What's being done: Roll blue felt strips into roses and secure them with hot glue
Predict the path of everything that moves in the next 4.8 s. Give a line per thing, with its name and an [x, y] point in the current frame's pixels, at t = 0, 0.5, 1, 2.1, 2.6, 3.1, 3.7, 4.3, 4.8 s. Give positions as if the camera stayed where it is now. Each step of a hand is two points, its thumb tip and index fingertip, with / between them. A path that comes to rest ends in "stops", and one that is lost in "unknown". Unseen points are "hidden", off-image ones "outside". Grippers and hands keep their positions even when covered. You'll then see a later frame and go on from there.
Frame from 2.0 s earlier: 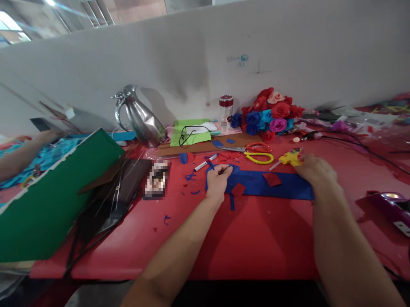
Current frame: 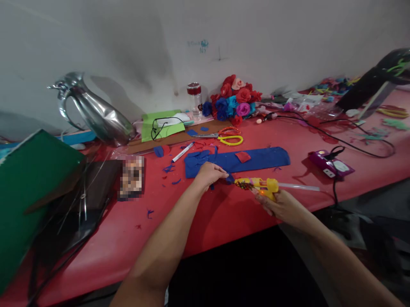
yellow hot glue gun: [263, 186] [258, 185] [261, 183] [267, 180] [260, 184] [275, 144] [265, 139] stops
blue felt petal: [230, 180] [230, 179] [230, 179] [231, 179] [230, 179] [229, 177] [216, 160] [219, 160] [225, 149]
left hand: [227, 177]/[228, 176] [227, 177]/[228, 177] [228, 177]/[228, 177] [228, 177]/[228, 177] [228, 178]/[229, 177] [227, 174]/[228, 174] [220, 165]/[217, 159] [216, 164]/[217, 158] [214, 151]/[217, 152]
right hand: [254, 195]/[266, 208] [250, 195]/[261, 205] [252, 191]/[267, 206] [255, 188]/[271, 203] [251, 193]/[259, 202] [265, 149]/[271, 150] [222, 157]/[217, 157] [223, 161]/[219, 164] [226, 144]/[225, 148]

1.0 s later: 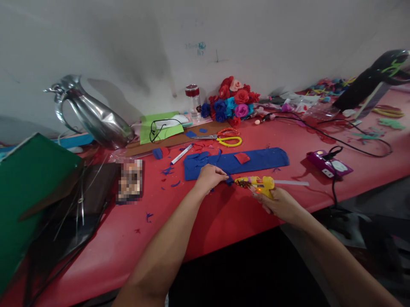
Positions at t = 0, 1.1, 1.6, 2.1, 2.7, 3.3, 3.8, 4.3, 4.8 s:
yellow hot glue gun: [261, 184] [266, 181] [260, 185] [273, 144] [263, 140] stops
blue felt petal: [229, 181] [230, 181] [229, 181] [229, 178] [215, 162] [218, 161] [224, 150] [226, 146] [225, 146]
thin rolled blue felt strip: hidden hidden hidden hidden [206, 153] [211, 157] [209, 154] [215, 149] [210, 148]
left hand: [227, 178]/[228, 178] [227, 179]/[228, 178] [227, 179]/[229, 179] [226, 175]/[227, 175] [219, 166]/[216, 161] [216, 166]/[216, 160] [213, 153]/[216, 154] [214, 153]/[220, 156] [213, 152]/[214, 156]
right hand: [252, 193]/[267, 208] [254, 190]/[271, 205] [250, 195]/[259, 204] [264, 150]/[269, 151] [221, 158]/[216, 159] [222, 163]/[218, 166] [225, 146]/[224, 149] [228, 143]/[226, 144] [228, 142]/[226, 144]

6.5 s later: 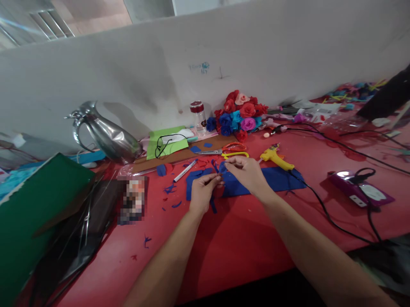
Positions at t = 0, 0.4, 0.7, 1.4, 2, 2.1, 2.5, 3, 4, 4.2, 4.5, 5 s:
blue felt petal: [222, 167] [220, 167] [219, 167] [220, 168] [218, 168] [217, 168] [215, 168] [214, 167] stops
left hand: [224, 176]/[222, 175] [224, 177]/[222, 176] [223, 177]/[222, 176] [225, 176]/[224, 176] [222, 176]/[222, 176] [221, 177]/[222, 176] [221, 178]/[222, 178] [218, 180]/[221, 181] [220, 177]/[220, 183] [219, 177]/[219, 184] [221, 177]/[220, 186] [216, 173]/[214, 173]
right hand: [225, 164]/[223, 166] [224, 165]/[221, 166] [224, 166]/[221, 166] [224, 165]/[220, 163] [221, 172]/[217, 171] [220, 172]/[217, 171] [218, 175]/[216, 177] [216, 176]/[215, 176] stops

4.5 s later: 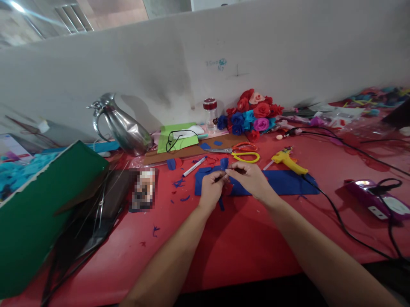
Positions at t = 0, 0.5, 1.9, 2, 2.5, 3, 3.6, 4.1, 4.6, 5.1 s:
left hand: [231, 175]/[230, 183] [226, 170]/[224, 171] [226, 170]/[224, 170] [227, 170]/[225, 170] [228, 171]/[225, 173] [224, 170]/[223, 174] [223, 168]/[222, 174] [225, 171]/[223, 171] [227, 172]/[225, 171] [229, 171]/[226, 174]
right hand: [227, 171]/[226, 174] [225, 172]/[224, 174] [226, 174]/[224, 175] [226, 173]/[224, 174] [226, 174]/[226, 172] [224, 177]/[217, 170] [223, 178]/[220, 168] [225, 177]/[221, 171] [223, 171]/[225, 173] [226, 170]/[229, 174]

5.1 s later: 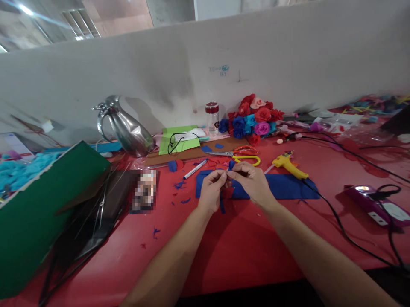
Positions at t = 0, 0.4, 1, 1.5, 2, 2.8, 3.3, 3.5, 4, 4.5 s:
left hand: [230, 174]/[228, 177] [228, 174]/[224, 178] [231, 176]/[228, 173] [229, 177]/[226, 172] [230, 177]/[227, 171] [234, 179]/[231, 174] [229, 177]/[229, 175] [227, 176]/[227, 176] [224, 174]/[227, 172] [221, 172]/[222, 173]

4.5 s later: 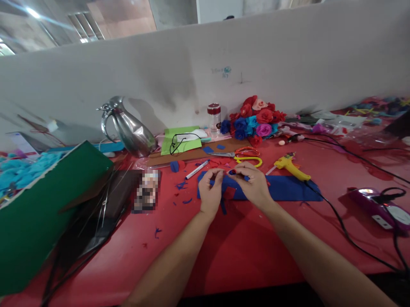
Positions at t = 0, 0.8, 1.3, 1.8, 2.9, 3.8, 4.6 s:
left hand: [223, 172]/[224, 174] [231, 175]/[228, 180] [230, 174]/[227, 178] [232, 176]/[228, 170] [234, 181]/[232, 187] [233, 180]/[230, 185] [230, 176]/[228, 181]
right hand: [230, 174]/[230, 179] [231, 171]/[234, 177] [230, 174]/[232, 177] [228, 175]/[230, 178] [243, 178]/[237, 172] [235, 182]/[239, 179] [235, 177]/[231, 180]

